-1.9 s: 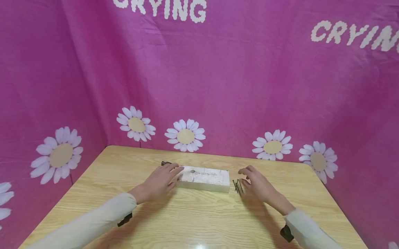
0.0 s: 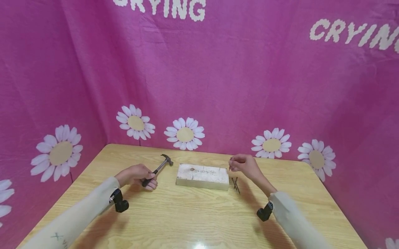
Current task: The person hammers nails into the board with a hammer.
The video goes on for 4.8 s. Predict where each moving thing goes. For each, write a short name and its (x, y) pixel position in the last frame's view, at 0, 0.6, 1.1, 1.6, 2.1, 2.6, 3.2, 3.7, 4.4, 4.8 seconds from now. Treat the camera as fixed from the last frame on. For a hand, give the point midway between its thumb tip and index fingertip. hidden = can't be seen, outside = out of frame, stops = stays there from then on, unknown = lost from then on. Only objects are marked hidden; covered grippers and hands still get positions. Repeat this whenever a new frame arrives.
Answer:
claw hammer with black grip: (157, 171) (165, 162) (176, 156) (180, 148) (181, 150) (181, 159) (180, 150) (182, 157) (184, 159) (183, 156)
dark metal nail: (231, 165) (200, 166) (196, 167) (196, 166) (196, 166) (196, 166) (196, 166) (197, 166) (205, 165) (213, 166)
left hand: (161, 176) (171, 169) (174, 167) (175, 158) (173, 159) (174, 163) (174, 161) (176, 166) (183, 168) (180, 165)
right hand: (230, 161) (202, 160) (199, 162) (198, 162) (198, 162) (198, 163) (198, 163) (198, 162) (207, 160) (214, 162)

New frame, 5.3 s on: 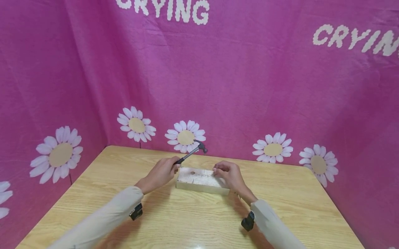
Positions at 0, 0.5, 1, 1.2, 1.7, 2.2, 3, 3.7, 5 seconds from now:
claw hammer with black grip: (187, 156) (198, 152) (201, 156) (202, 160) (200, 153) (202, 155) (201, 161) (193, 158) (184, 160)
dark metal nail: (214, 171) (215, 171) (215, 170) (215, 170) (215, 170) (215, 170) (216, 170) (202, 169) (197, 168)
left hand: (184, 164) (193, 161) (193, 163) (193, 164) (194, 162) (194, 162) (194, 167) (189, 166) (177, 164)
right hand: (216, 167) (216, 167) (216, 167) (216, 168) (216, 168) (216, 168) (217, 167) (204, 164) (198, 165)

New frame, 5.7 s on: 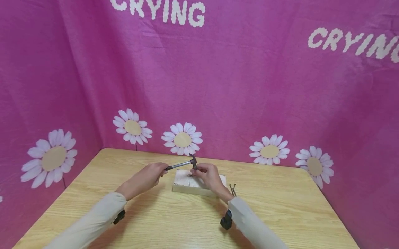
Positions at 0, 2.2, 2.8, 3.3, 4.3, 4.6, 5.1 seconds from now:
claw hammer with black grip: (178, 165) (178, 164) (178, 161) (177, 160) (176, 158) (181, 159) (171, 166)

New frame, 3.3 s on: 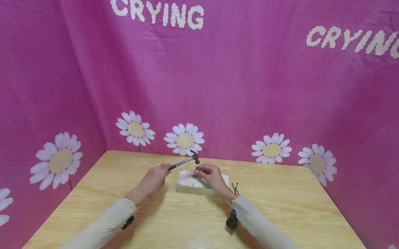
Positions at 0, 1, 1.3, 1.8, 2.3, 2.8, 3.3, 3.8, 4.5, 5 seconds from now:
claw hammer with black grip: (180, 160) (179, 158) (183, 160) (174, 167) (172, 163) (170, 168) (171, 171) (173, 170) stops
dark metal nail: hidden hidden hidden hidden hidden hidden (239, 191) (239, 192) (233, 176) (213, 170)
right hand: (197, 169) (198, 169) (197, 169) (197, 170) (202, 167) (234, 171) (240, 186) (241, 192) (234, 174) (215, 168)

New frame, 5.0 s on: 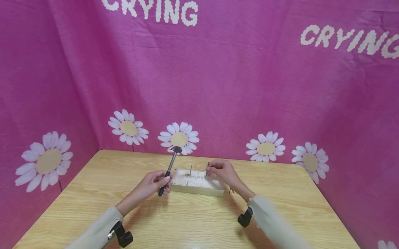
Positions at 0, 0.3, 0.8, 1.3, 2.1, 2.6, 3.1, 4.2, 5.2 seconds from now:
claw hammer with black grip: (169, 170) (170, 169) (170, 169) (176, 159) (177, 162) (180, 165) (177, 156) (182, 155) (182, 162)
dark metal nail: (208, 169) (198, 169) stops
left hand: (176, 175) (176, 175) (176, 175) (176, 167) (176, 169) (175, 167) (174, 164) (178, 161) (177, 165)
right hand: (210, 166) (201, 164) (197, 167) stops

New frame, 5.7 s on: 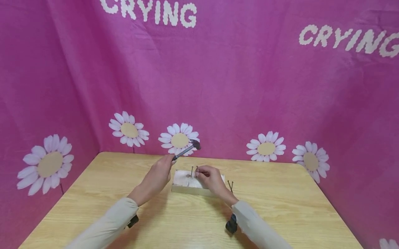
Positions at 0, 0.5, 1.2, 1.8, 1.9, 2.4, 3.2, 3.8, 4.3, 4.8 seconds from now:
claw hammer with black grip: (183, 153) (183, 158) (183, 166) (182, 156) (184, 168) (184, 159) (181, 157) (182, 163) (183, 150) (185, 169)

